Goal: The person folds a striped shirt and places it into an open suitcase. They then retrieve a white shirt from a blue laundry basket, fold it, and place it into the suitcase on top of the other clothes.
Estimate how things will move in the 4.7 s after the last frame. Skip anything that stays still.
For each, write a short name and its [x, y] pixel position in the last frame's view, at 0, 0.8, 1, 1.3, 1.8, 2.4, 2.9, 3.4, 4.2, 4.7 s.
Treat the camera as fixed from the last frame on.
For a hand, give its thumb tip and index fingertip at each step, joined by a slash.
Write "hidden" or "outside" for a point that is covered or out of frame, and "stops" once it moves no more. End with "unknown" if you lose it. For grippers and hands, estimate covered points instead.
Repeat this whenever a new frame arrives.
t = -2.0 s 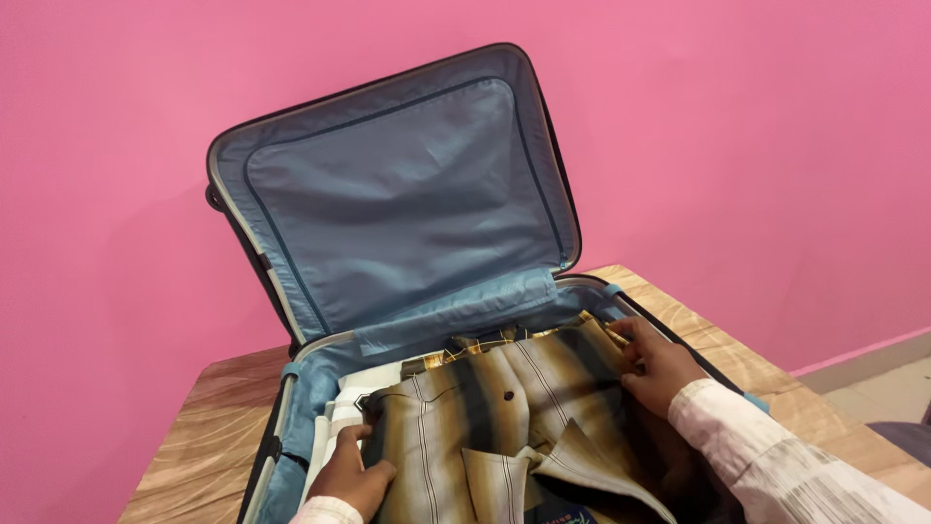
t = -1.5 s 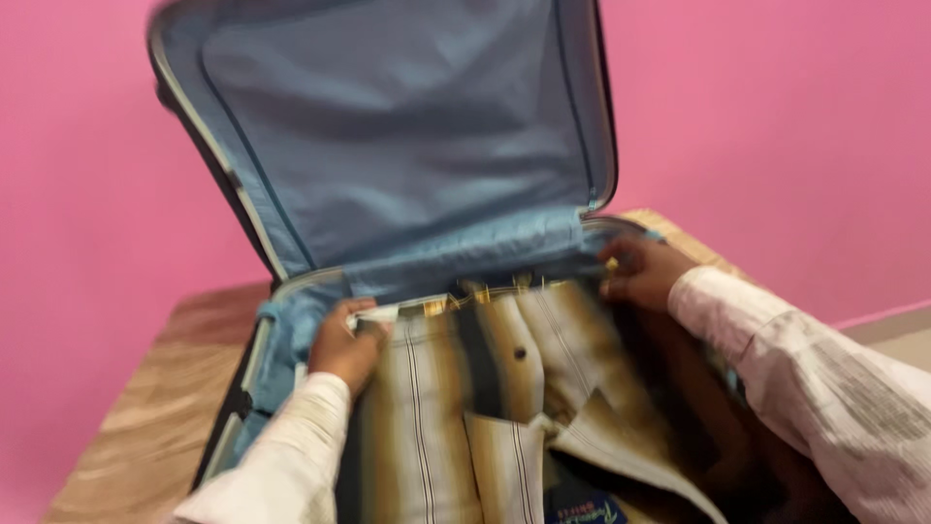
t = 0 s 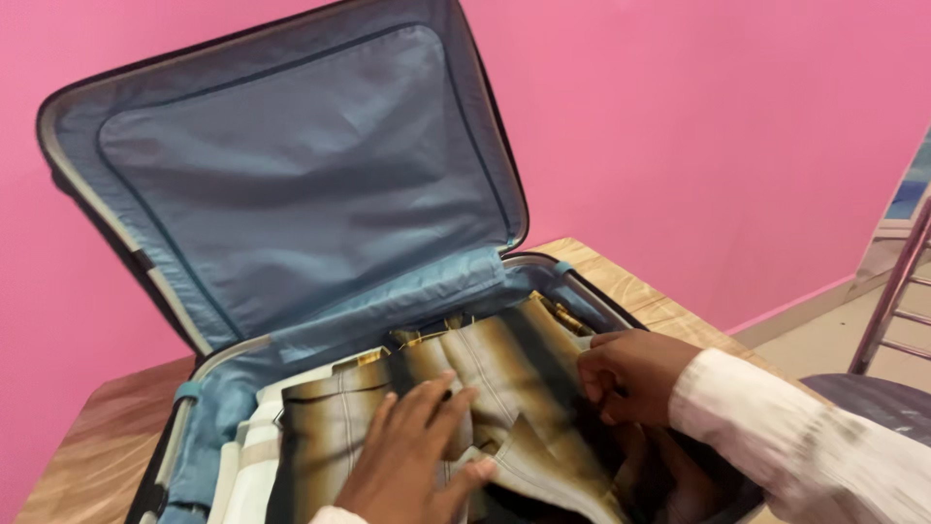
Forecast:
brown and black striped shirt: [473, 415] [470, 394] [462, 396] [450, 400] [456, 406] [467, 411] [465, 414] [464, 414] [449, 418] [441, 403]
left hand: [495, 463]/[469, 379] [565, 379]/[554, 392] [551, 372]/[547, 390] [536, 374]/[543, 383] [552, 371]/[557, 381] [601, 394]/[581, 398] [596, 393]/[578, 399] [597, 397]/[576, 403] [534, 380]/[539, 336] [525, 384]/[531, 333]
right hand: [608, 423]/[595, 397] [627, 412]/[611, 392] [604, 419]/[605, 370] [611, 391]/[587, 351] [570, 374]/[569, 364] [600, 342]/[592, 321] [576, 352]/[565, 331] [601, 361]/[584, 325] [572, 361]/[587, 324] [590, 322]/[568, 346]

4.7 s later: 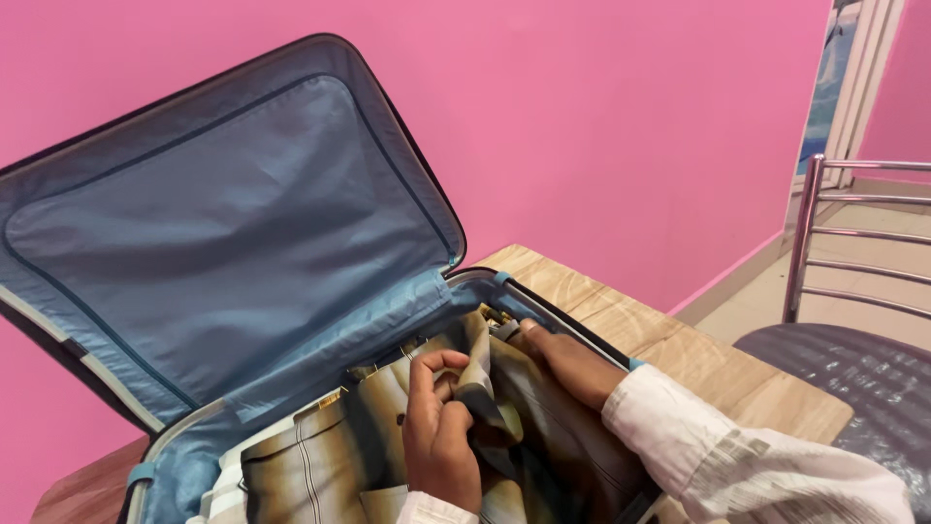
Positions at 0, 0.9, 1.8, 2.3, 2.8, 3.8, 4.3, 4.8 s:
brown and black striped shirt: [393, 444] [396, 449] [488, 415] [492, 422] [494, 420] [490, 457] [464, 446] [415, 474]
left hand: [462, 414]/[463, 364] [470, 416]/[475, 366] [486, 338]/[489, 335] [491, 352]/[483, 320] [493, 376]/[492, 327] [513, 393]/[505, 358] [459, 428]/[456, 388] [301, 500]/[270, 451]
right hand: [528, 337]/[514, 363] [518, 356]/[520, 357] [536, 325]/[537, 309] [501, 363]/[511, 377] [500, 344]/[517, 348] [577, 404]/[558, 387] [589, 419]/[589, 409] [476, 471]/[458, 397]

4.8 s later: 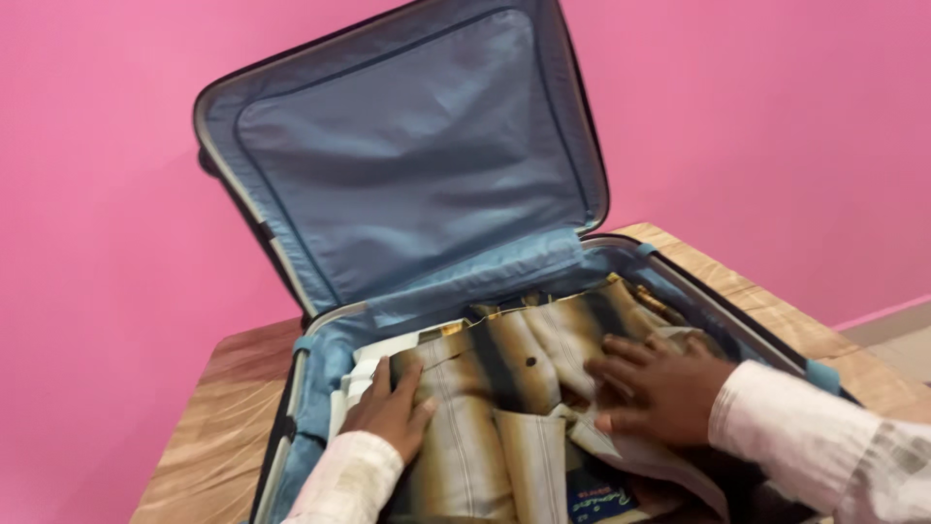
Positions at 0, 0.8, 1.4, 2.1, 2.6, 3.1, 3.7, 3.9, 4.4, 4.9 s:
brown and black striped shirt: [538, 408] [538, 417] [541, 415] [544, 407] [541, 429] [543, 420] [558, 402] [557, 391] [555, 409] [547, 402]
left hand: [433, 401]/[412, 354] [501, 384]/[478, 335] [482, 420]/[452, 356] [505, 461]/[453, 373] [461, 467]/[421, 406] [409, 441]/[406, 426] [455, 494]/[411, 423] outside/[418, 404] [462, 456]/[428, 377] [463, 498]/[410, 405]
right hand: [606, 419]/[593, 349] [552, 352]/[539, 301] [540, 372]/[512, 336] [511, 363]/[499, 315] [495, 406]/[465, 371] [466, 402]/[441, 363] [484, 497]/[423, 398] [486, 497]/[421, 397] [469, 439]/[436, 361] [503, 391]/[482, 320]

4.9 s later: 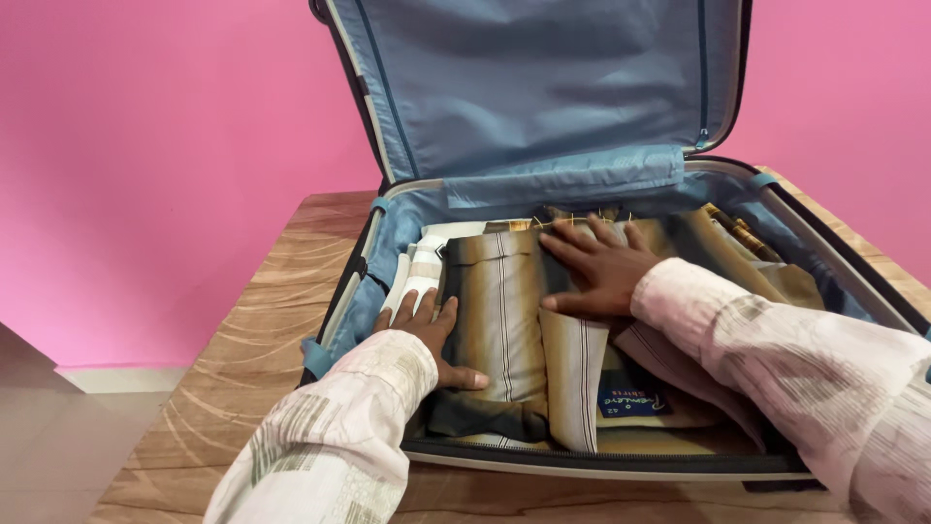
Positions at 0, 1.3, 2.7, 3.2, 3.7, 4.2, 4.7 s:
brown and black striped shirt: [589, 327] [602, 348] [607, 353] [615, 350] [616, 344] [600, 344] [607, 335]
left hand: [484, 391]/[452, 298] [609, 377]/[591, 319] [615, 333]/[606, 321] [622, 376]/[616, 351] [639, 356]/[618, 326] [617, 350]/[617, 324] [573, 311]/[533, 253]
right hand: [546, 306]/[542, 232] [616, 309]/[619, 291] [595, 280]/[619, 304] [621, 302]/[627, 303] [602, 275]/[614, 287] [617, 311]/[611, 300] [589, 296]/[588, 209]

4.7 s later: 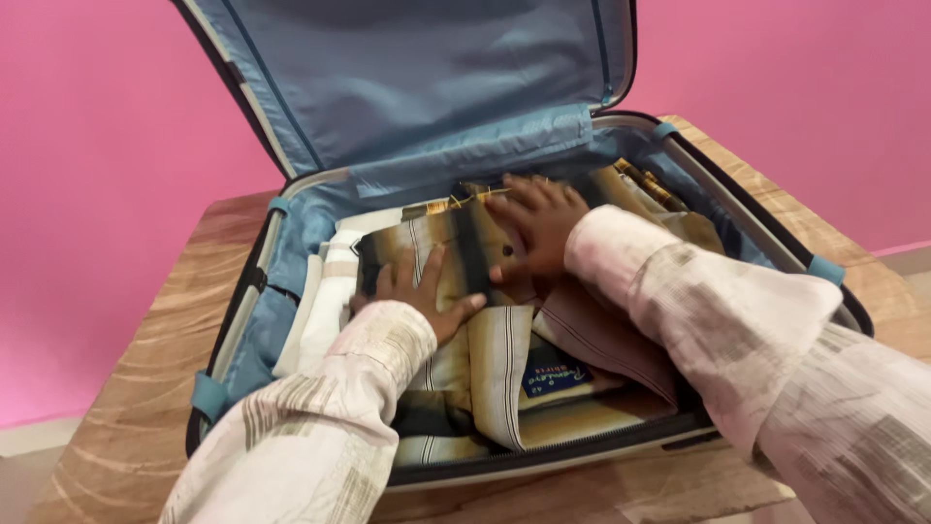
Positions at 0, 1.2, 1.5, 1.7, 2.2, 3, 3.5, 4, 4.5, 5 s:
brown and black striped shirt: [516, 313] [497, 313] stops
left hand: [481, 295]/[438, 242] [427, 274]/[383, 254] [389, 270]/[346, 243] [282, 281]/[251, 237] outside outside outside outside outside outside
right hand: [496, 277]/[486, 192] [442, 280]/[431, 217] [377, 288]/[353, 240] [275, 304]/[245, 247] outside outside outside outside outside outside

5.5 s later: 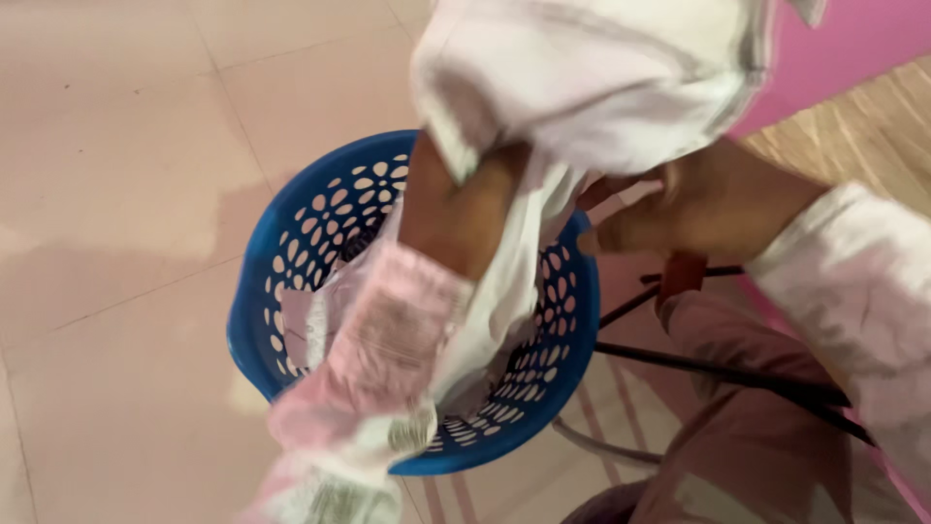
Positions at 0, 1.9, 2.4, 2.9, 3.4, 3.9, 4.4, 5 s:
white shirt: [560, 124] outside outside outside outside outside outside outside

